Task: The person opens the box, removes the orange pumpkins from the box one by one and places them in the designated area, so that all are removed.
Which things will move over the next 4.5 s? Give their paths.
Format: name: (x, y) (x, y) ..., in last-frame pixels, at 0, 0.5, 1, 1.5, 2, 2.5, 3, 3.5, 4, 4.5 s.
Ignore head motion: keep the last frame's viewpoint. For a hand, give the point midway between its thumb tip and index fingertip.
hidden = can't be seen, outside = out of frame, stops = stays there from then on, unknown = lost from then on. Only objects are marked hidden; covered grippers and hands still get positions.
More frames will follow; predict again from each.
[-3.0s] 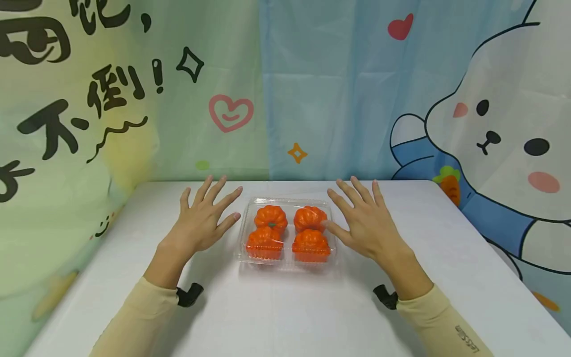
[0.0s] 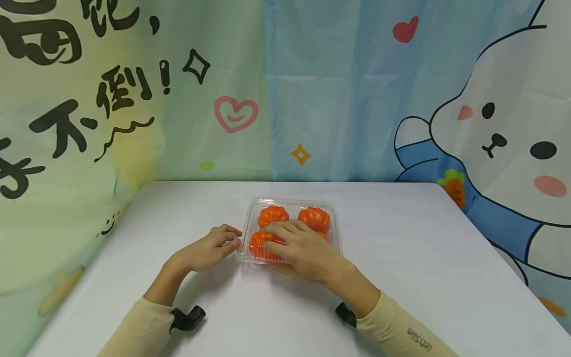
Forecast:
right hand: (274, 255) (274, 258) (270, 253) (269, 252) (265, 248) (262, 245) (262, 244) (264, 238) (285, 235) (308, 234)

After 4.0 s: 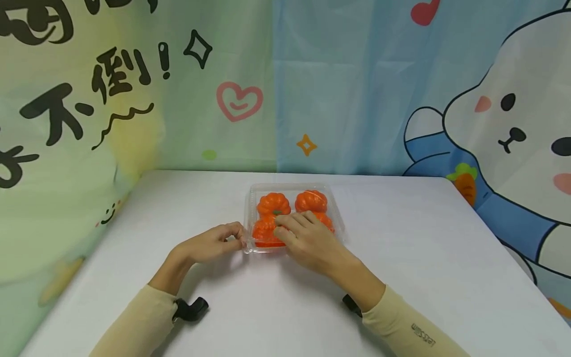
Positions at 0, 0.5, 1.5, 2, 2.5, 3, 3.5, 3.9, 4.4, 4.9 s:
right hand: (289, 231) (313, 230) (326, 231) (339, 198) (347, 172) (341, 178) (335, 188) (332, 193) (334, 197) (332, 198)

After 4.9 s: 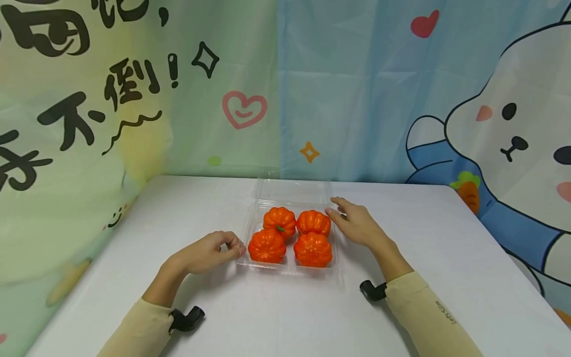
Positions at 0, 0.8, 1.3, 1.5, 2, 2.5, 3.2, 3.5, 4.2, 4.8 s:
small orange pumpkin: (313, 250) (313, 250) (315, 254) (314, 256) (309, 255) (312, 250) (338, 224) (355, 215) (359, 206) (357, 198)
right hand: (335, 204) (329, 224) (326, 234) (323, 240) (318, 251) (320, 245) (346, 225) (362, 217) (366, 206) (361, 198)

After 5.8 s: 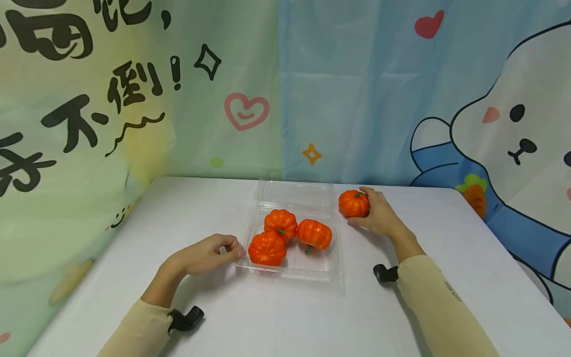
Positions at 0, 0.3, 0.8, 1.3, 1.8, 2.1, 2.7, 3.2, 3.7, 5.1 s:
small orange pumpkin: (314, 234) (314, 234) (314, 234) (314, 234) (314, 234) (314, 234) (314, 234) (310, 233) (309, 232) (326, 212)
right hand: (359, 203) (358, 201) (358, 198) (352, 199) (341, 205) (333, 211) (318, 227) (319, 229) (317, 235) (331, 213)

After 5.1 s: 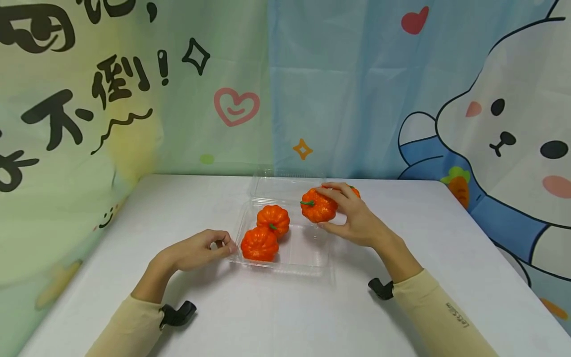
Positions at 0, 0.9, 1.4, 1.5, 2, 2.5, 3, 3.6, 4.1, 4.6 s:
small orange pumpkin: (319, 205) (346, 199) (358, 198) (360, 197) (366, 195) (376, 192) (380, 195) (378, 200) stops
right hand: (323, 207) (350, 200) (363, 197) (365, 196) (371, 194) (381, 192) (385, 193) (384, 198) stops

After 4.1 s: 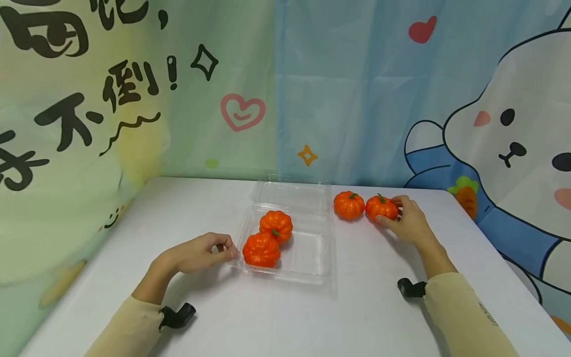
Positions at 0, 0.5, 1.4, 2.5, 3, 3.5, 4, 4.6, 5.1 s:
right hand: (388, 207) (387, 207) (375, 200) (343, 201) (327, 203) (312, 211) (301, 213) (293, 222) (293, 224)

